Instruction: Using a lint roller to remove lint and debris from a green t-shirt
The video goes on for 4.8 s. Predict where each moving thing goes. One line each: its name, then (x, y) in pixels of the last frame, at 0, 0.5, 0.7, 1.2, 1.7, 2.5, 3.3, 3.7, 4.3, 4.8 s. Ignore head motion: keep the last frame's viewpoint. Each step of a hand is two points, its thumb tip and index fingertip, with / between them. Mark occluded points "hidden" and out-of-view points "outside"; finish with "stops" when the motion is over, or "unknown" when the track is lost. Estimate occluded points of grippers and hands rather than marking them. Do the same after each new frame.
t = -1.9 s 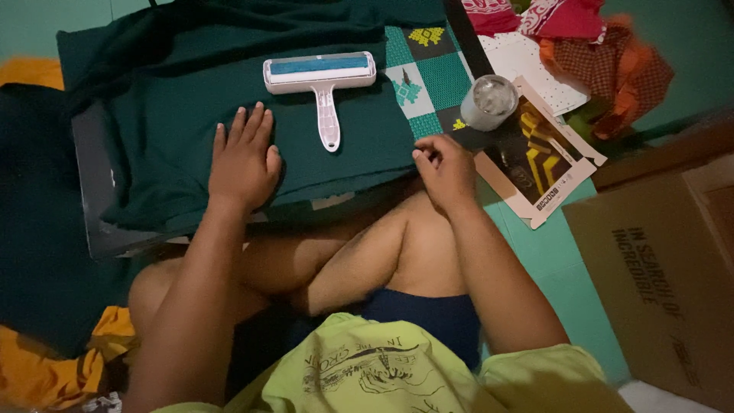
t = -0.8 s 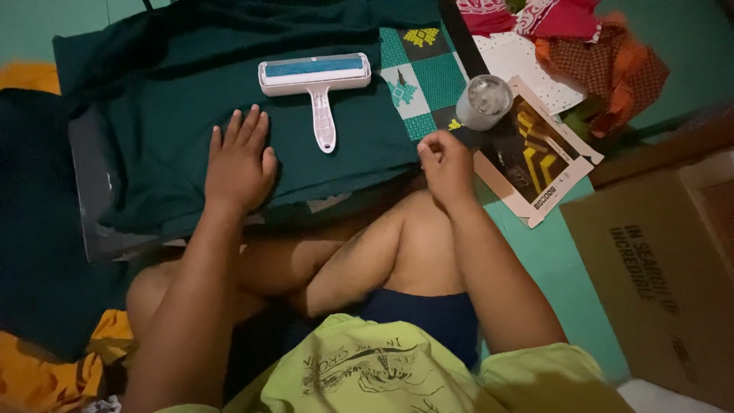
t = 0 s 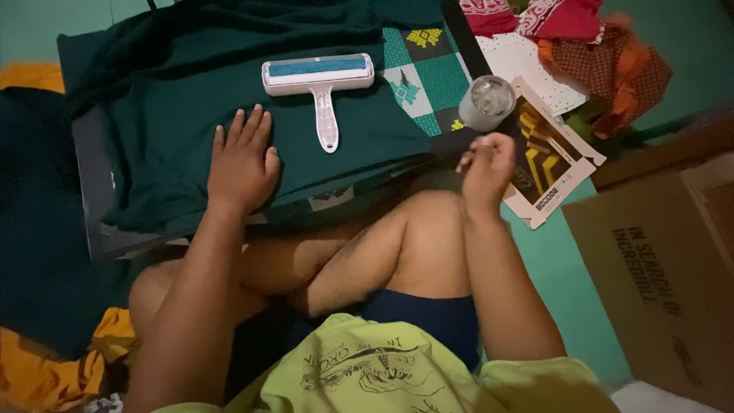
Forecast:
left hand: (273, 148)/(268, 116) (274, 136)/(273, 120) (405, 185)/(412, 152) (401, 151)/(405, 143) (392, 147)/(402, 141) (382, 166)/(385, 160) (381, 179)/(385, 168) (382, 181)/(384, 168) (387, 172)/(383, 166) (386, 172)/(382, 165)
right hand: (486, 140)/(485, 139) (469, 140)/(469, 144) (474, 141)/(472, 141) (408, 166)/(421, 152) (417, 156)/(418, 157) (411, 174)/(419, 178) (399, 173)/(398, 158) (411, 164)/(410, 164) (413, 162)/(416, 165) (425, 151)/(425, 141)

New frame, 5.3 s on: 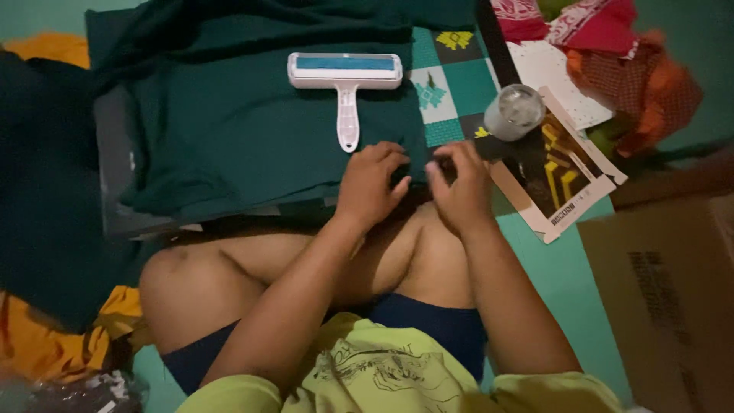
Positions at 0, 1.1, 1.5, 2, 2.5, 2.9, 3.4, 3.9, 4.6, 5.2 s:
white lint roller with blue strip: (345, 79) (345, 79) (348, 79) (363, 73) (361, 47) (362, 90) (301, 125) (387, 107) (424, 125) (370, 117)
dark green t-shirt: (266, 101) (261, 108) (267, 106) (274, 102) (265, 104) (272, 106) (286, 106) stops
left hand: (407, 179)/(408, 164) (156, 220)/(149, 201) (143, 233)/(136, 216) (116, 224)/(97, 214) (235, 118)/(233, 101) (326, 208)/(324, 201) (264, 112)/(253, 89) (259, 116)/(246, 87) (257, 116)/(249, 94) (251, 119)/(248, 94)
right hand: (430, 164)/(435, 155) (396, 154)/(375, 121) (365, 141)/(338, 116) (365, 125)/(353, 94) (398, 32)/(399, 31) (413, 68)/(400, 83) (329, 92)/(323, 102) (421, 68)/(420, 77) (453, 85)/(446, 98) (400, 81)/(394, 93)

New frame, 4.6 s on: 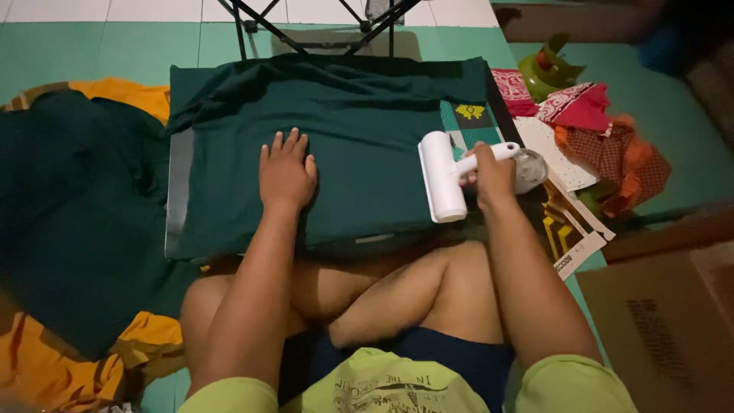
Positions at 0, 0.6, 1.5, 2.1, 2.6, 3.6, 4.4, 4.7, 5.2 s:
white lint roller with blue strip: (450, 174) (403, 166) (385, 164) (434, 129) (392, 110) (396, 117) (397, 121) (398, 122) (399, 106)
left hand: (310, 158)/(303, 140) (305, 160)/(303, 140) (302, 162)/(302, 139) (316, 163)/(314, 144) (341, 176)/(349, 169) (349, 168)/(347, 164) (349, 171)/(344, 168) (364, 179)/(364, 176) (363, 211)/(363, 186)
right hand: (475, 144)/(469, 154) (430, 139)/(424, 148) (417, 134)/(408, 144) (446, 126)/(446, 125) (392, 143)/(379, 127) (386, 152)/(382, 136) (386, 155)/(382, 138) (389, 152)/(384, 136) (392, 148)/(381, 136)

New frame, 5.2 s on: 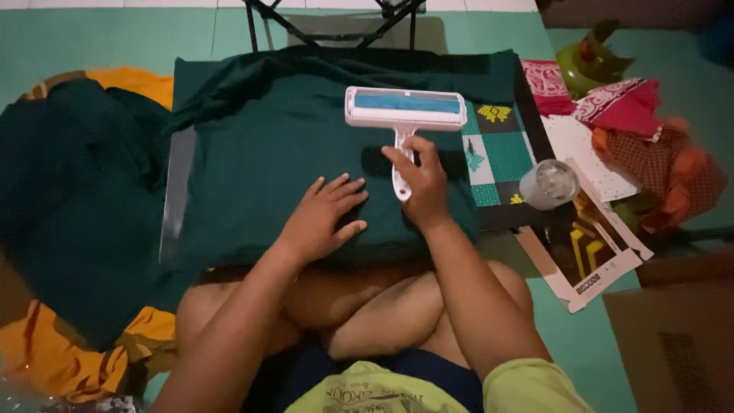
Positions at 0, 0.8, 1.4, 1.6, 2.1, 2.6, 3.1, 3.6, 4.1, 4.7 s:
white lint roller with blue strip: (405, 117) (379, 136) (370, 169) (414, 168) (408, 160) (379, 262) (367, 255) (367, 260) (347, 205) (414, 161)
left hand: (362, 227)/(365, 199) (341, 195)/(347, 184) (310, 181)/(310, 159) (309, 182)/(309, 159) (309, 168)/(321, 158) (330, 299)/(329, 234) (316, 297)/(314, 232) (334, 302)/(322, 229) (313, 250)/(294, 214) (270, 231)/(249, 200)
right hand: (397, 161)/(385, 149) (387, 195)/(388, 175) (401, 153)/(396, 156) (446, 151)/(440, 153) (406, 200)/(429, 188) (386, 331)/(376, 327) (389, 396)/(379, 317) (401, 263)/(444, 199) (418, 254)/(388, 248) (438, 141)/(421, 149)

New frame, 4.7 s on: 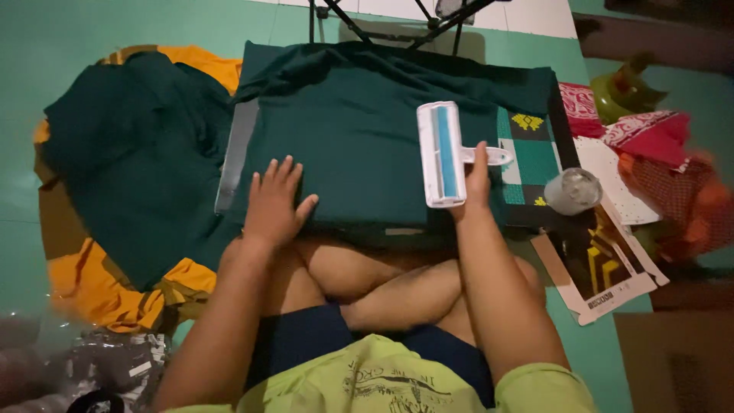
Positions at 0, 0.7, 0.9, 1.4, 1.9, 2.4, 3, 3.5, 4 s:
white lint roller with blue strip: (448, 155) (430, 110) (375, 103) (302, 144) (348, 125) (407, 139) (494, 122) (478, 122) (487, 132)
left hand: (315, 198)/(300, 168) (301, 158)/(295, 125) (289, 174)/(287, 122) (284, 184)/(283, 121) (286, 185)/(280, 120) (287, 186)/(280, 117) (333, 174)/(326, 130) (359, 172)/(343, 137) (358, 169)/(343, 136)
right hand: (475, 138)/(455, 146) (453, 132)/(448, 113) (419, 135)/(402, 107) (322, 130)/(320, 127) (380, 112)/(375, 108) (436, 126)/(432, 122) (524, 134)/(512, 145) (526, 147)/(496, 153) (527, 155)/(502, 161)

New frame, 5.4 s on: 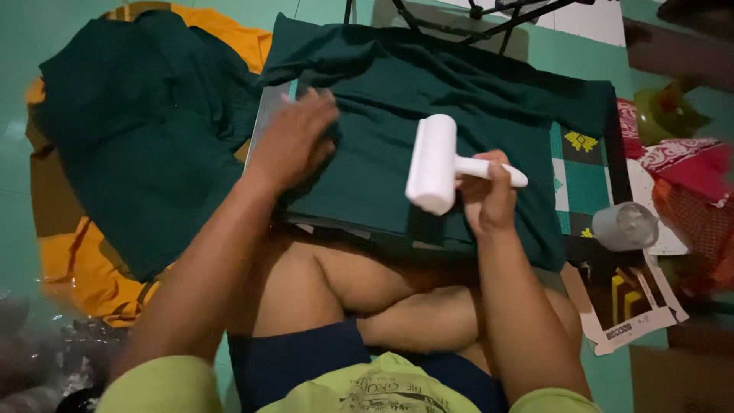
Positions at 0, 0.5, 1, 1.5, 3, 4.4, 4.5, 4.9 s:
white lint roller with blue strip: (442, 164) (330, 168) (465, 177) (365, 163) (355, 169) (461, 198) (500, 208) (567, 190)
left hand: (333, 142)/(336, 111) (300, 208)/(302, 130) (306, 208)/(305, 129) (321, 199)/(335, 128) (292, 209)/(303, 124) (291, 206)/(302, 123) (295, 204)/(302, 122) (358, 208)/(363, 155)
right hand: (492, 162)/(479, 162) (360, 155)/(359, 153) (506, 168)/(501, 163) (407, 152)/(403, 150) (385, 166)/(381, 158) (496, 191)/(493, 186) (542, 196)/(539, 192) (600, 201)/(582, 206)

